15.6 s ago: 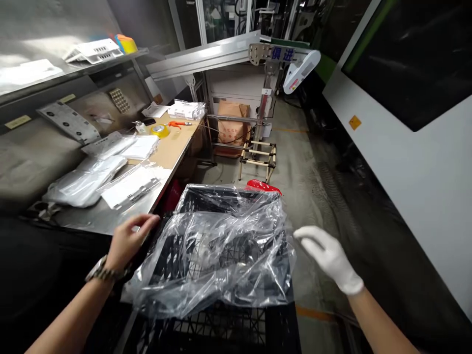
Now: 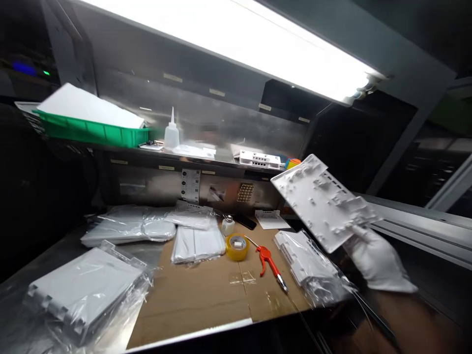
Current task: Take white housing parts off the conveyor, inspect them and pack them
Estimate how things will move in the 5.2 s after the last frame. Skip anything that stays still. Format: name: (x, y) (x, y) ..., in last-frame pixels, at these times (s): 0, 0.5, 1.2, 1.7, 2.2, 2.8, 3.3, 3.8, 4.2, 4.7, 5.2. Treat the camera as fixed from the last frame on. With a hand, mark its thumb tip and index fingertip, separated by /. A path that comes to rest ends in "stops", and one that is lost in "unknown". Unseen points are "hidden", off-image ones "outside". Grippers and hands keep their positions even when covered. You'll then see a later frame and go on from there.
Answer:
white plastic housing part: (329, 216) (234, 272) (239, 278) (240, 280) (234, 277) (242, 274) (236, 268) (237, 275) (241, 276) (251, 272) (219, 283)

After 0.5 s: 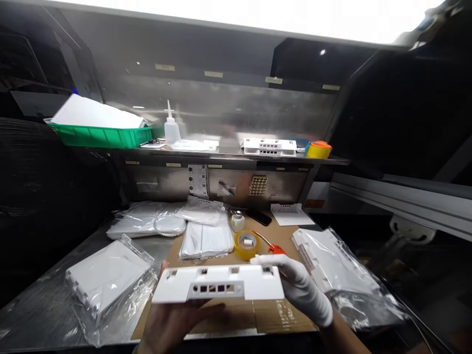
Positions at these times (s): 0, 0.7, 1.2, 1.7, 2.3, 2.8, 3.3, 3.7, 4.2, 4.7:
white plastic housing part: (219, 283) (235, 286) (236, 287) (228, 284) (238, 281) (232, 274) (233, 281) (238, 282) (249, 281) (211, 290)
left hand: (173, 262)/(205, 266) (191, 260)/(209, 260) (190, 269)/(208, 263) (196, 278)/(202, 263) (201, 268)/(214, 261) (157, 294)/(201, 251) (162, 280)/(201, 260) (210, 281)/(203, 257) (220, 287)/(225, 283) (178, 283)/(198, 269)
right hand: (267, 275)/(259, 261) (278, 280)/(279, 264) (278, 275)/(279, 258) (273, 271)/(275, 260) (274, 266)/(273, 262) (279, 291)/(277, 283) (282, 293)/(278, 285) (280, 285)/(279, 269) (279, 285)/(280, 277) (258, 288)/(252, 282)

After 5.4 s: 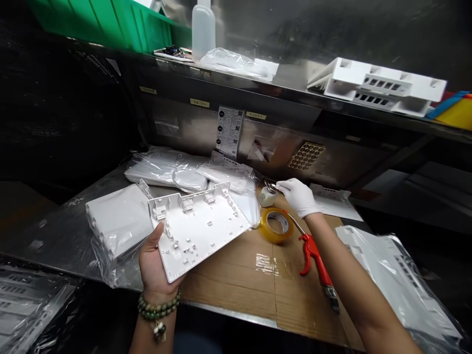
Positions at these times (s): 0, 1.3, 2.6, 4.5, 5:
white plastic housing part: (198, 228) (238, 249) (233, 302) (233, 286) (206, 279)
small metal trimming blade: (271, 186) (242, 322) (314, 249) (280, 224) hidden
left hand: (161, 225)/(178, 206) (204, 239)/(223, 215) (175, 274)/(201, 267) (167, 260)/(210, 243) (132, 272)/(171, 251)
right hand: (278, 188)/(276, 188) (248, 325)/(242, 325) (324, 254)/(319, 250) (285, 222)/(289, 218) (319, 275)/(319, 272)

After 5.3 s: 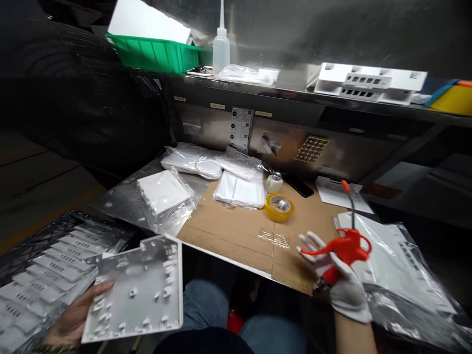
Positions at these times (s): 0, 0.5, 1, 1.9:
white plastic housing part: (190, 251) (150, 279) (162, 275) hidden
orange air blow gun: (347, 248) (223, 320) (237, 309) hidden
right hand: (329, 250)/(311, 241) (218, 335)/(227, 334) (230, 328)/(235, 327) (259, 303)/(248, 281)

